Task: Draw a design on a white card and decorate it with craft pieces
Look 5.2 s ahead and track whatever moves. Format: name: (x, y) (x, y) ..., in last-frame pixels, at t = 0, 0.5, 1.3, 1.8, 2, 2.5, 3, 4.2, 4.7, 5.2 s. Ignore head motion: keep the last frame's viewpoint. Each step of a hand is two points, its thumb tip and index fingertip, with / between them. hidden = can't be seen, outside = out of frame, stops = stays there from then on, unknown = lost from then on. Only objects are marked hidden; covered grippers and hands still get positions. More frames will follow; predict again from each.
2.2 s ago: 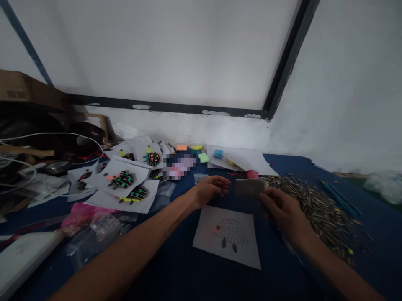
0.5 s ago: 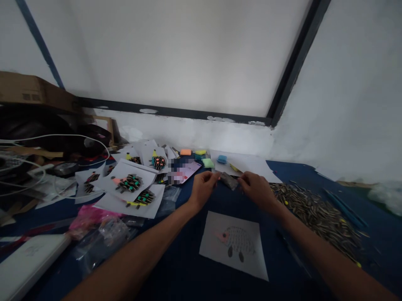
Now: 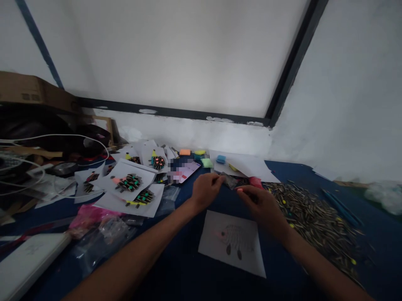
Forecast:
clear bag of green clay: hidden hidden (253, 191) (255, 194) (256, 195) (254, 199) (249, 196) (242, 196) (239, 193) (236, 195)
left hand: (224, 177)/(222, 187) (220, 193)/(227, 186) (219, 189)/(227, 181) (241, 197)/(243, 202) (233, 193)/(235, 193) (222, 193)/(231, 187) (241, 196)/(237, 189) (239, 189)/(240, 198) (241, 197)/(233, 203) (244, 203)/(237, 205)
right hand: (237, 191)/(233, 194) (242, 197)/(239, 193) (240, 200)/(244, 207) (239, 200)/(239, 198) (259, 190)/(259, 190) (261, 191)/(264, 195) (256, 187)/(258, 196) (250, 198)/(249, 201) (246, 198)/(248, 200) (244, 199)/(244, 201)

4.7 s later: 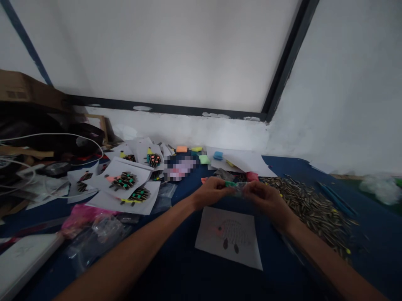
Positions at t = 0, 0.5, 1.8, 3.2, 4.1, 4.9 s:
left hand: (238, 191)/(230, 198) (241, 198)/(234, 200) (245, 199)/(234, 202) (246, 199)/(226, 201) (239, 201)/(231, 205) (242, 198)/(233, 201)
right hand: (243, 192)/(245, 194) (241, 194)/(241, 196) (240, 200)/(235, 195) (241, 197)/(241, 201) (241, 195)/(240, 201) (240, 200)/(239, 198)

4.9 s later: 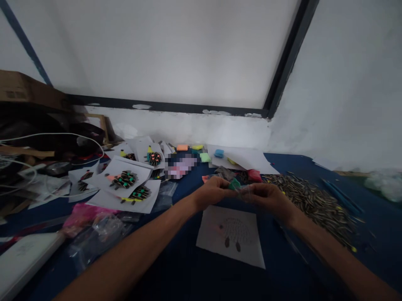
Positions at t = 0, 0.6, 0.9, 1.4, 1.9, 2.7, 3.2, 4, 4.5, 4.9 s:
clear bag of green clay: (237, 187) (237, 187) (237, 188) (238, 189) (239, 187) (240, 186) (239, 184) (227, 180) (228, 182) (234, 187)
left hand: (244, 195)/(235, 199) (241, 194)/(235, 198) (240, 195)/(230, 200) (240, 193)/(223, 196) (239, 188)/(220, 191) (243, 191)/(221, 193) (245, 188)/(225, 192) (223, 188)/(220, 182) (225, 184)/(217, 178) (227, 188)/(226, 177)
right hand: (242, 197)/(240, 196) (240, 196)/(241, 201) (241, 196)/(238, 201) (241, 197)/(243, 205) (242, 196)/(246, 206) (246, 196)/(249, 202) (247, 192)/(249, 199) (252, 181)/(254, 184) (250, 188)/(261, 196) (248, 192)/(245, 191)

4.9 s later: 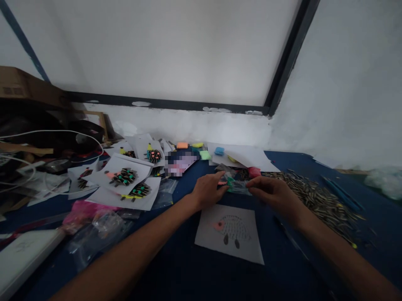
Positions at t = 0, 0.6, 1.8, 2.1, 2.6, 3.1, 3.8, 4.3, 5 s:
left hand: (228, 185)/(226, 175) (245, 191)/(242, 197) (247, 185)/(243, 194) (247, 182)/(246, 191) (249, 179)/(245, 187) (246, 179)/(245, 185) (243, 178)/(243, 181) (246, 178)/(236, 190) (246, 178)/(245, 193)
right hand: (249, 190)/(246, 189) (245, 189)/(238, 190) (245, 188)/(243, 191) (248, 185)/(245, 184) (248, 184)/(247, 181) (249, 185)/(241, 179) (246, 189)/(234, 176) (247, 183)/(254, 195) (252, 176)/(255, 193)

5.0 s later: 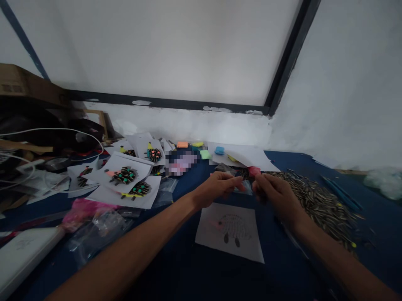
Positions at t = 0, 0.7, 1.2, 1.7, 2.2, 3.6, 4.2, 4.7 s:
white card with hedgehog drawing: (229, 232) (229, 232) (229, 232) (229, 232) (229, 232) (235, 225) (237, 223) (239, 223)
left hand: (247, 177)/(246, 192) (247, 181)/(234, 189) (246, 180)/(244, 188) (250, 181)/(238, 197) (224, 205)/(225, 205) (224, 203)/(225, 204) (226, 200)/(226, 203) (227, 200)/(227, 202)
right hand: (253, 175)/(256, 192) (241, 190)/(240, 189) (242, 186)/(247, 191) (244, 186)/(245, 187) (242, 193)/(240, 191) (241, 201)/(238, 203) stops

